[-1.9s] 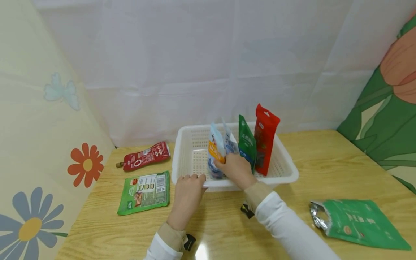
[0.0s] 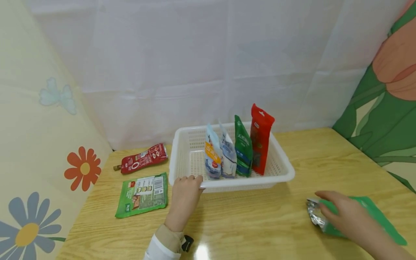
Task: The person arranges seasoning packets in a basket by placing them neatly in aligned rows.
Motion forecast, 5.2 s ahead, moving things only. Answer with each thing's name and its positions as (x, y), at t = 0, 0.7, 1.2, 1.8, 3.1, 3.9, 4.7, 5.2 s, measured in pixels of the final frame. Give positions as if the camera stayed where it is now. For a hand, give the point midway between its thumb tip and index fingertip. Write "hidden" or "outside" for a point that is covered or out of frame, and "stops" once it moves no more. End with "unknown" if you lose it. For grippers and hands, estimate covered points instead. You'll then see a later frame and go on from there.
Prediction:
green pouch with silver bottom: (356, 217) (354, 218) (353, 218) (353, 217) (341, 212) (328, 206) (290, 210) (277, 213)
left hand: (210, 187) (209, 187) (209, 187) (210, 187) (210, 187) (217, 188) (255, 191) (263, 202)
right hand: (325, 200) (348, 214) (345, 211) (344, 211) (341, 211) (330, 210) (291, 213) (272, 216)

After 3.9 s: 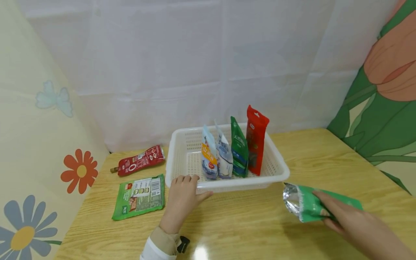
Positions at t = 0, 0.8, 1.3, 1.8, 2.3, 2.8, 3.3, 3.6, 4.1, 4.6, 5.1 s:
green pouch with silver bottom: (321, 204) (283, 208) (272, 211) (261, 189) (266, 190) (272, 190) (273, 186) (270, 184) (254, 187) (249, 184) (217, 171)
left hand: (213, 189) (251, 190) (258, 201) (239, 184) (240, 183) (242, 184) (245, 187) (256, 204) (241, 199) (238, 198) (225, 187)
right hand: (324, 208) (286, 212) (268, 215) (269, 229) (293, 186) unknown

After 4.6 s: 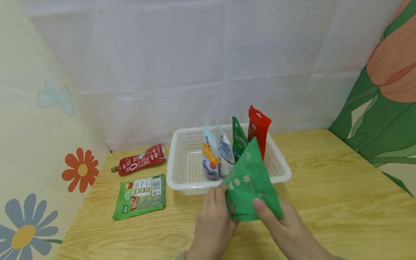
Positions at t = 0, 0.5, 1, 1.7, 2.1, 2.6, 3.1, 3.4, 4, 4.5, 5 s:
green pouch with silver bottom: (251, 185) (218, 171) (182, 156) (184, 142) (191, 147) (194, 151) (197, 155) stops
left hand: (240, 199) (226, 187) (207, 168) (198, 154) (199, 158) (201, 160) (206, 158) (205, 155) stops
right hand: (260, 193) (258, 170) (248, 188) stops

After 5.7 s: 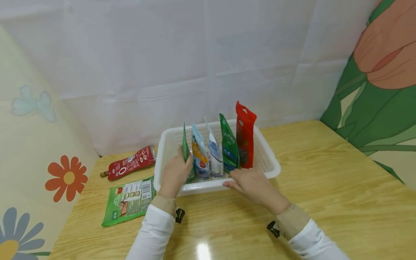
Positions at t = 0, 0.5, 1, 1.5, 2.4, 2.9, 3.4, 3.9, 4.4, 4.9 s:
left hand: (195, 150) (194, 147) (190, 144) (151, 140) (143, 164) (145, 166) (146, 165) (147, 165) (148, 167) (150, 168)

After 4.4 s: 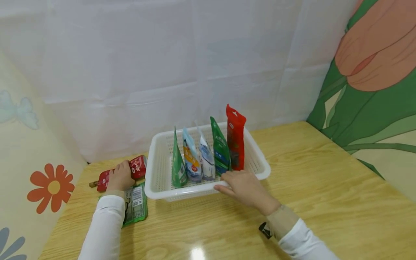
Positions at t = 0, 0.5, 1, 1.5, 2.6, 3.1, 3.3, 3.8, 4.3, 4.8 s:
dark red spouted sauce pouch: (122, 173) (121, 175) (121, 176) (112, 168) (125, 169) (154, 178) (167, 183) (178, 193) (181, 197) (187, 197)
left hand: (139, 173) (141, 173) (137, 171) (127, 166) (130, 170) (158, 172) (172, 177) (192, 187) (198, 195) (208, 197)
right hand: (228, 188) (229, 188) (229, 189) (229, 189) (230, 188) (230, 187) (229, 187) (229, 179) (245, 168) (224, 191)

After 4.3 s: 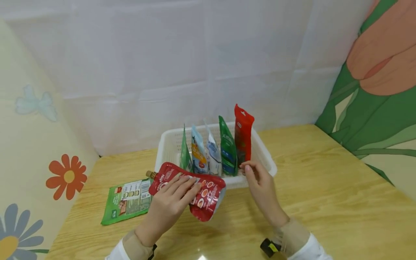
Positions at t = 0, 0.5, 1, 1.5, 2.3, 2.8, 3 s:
dark red spouted sauce pouch: (188, 190) (195, 190) (204, 181) (216, 169) (201, 179) (193, 177) (190, 177)
left hand: (205, 189) (214, 192) (213, 188) (216, 176) (209, 175) (203, 174) (199, 174)
right hand: (251, 167) (230, 187) (238, 185) (250, 180) (235, 187) (240, 175) (236, 173)

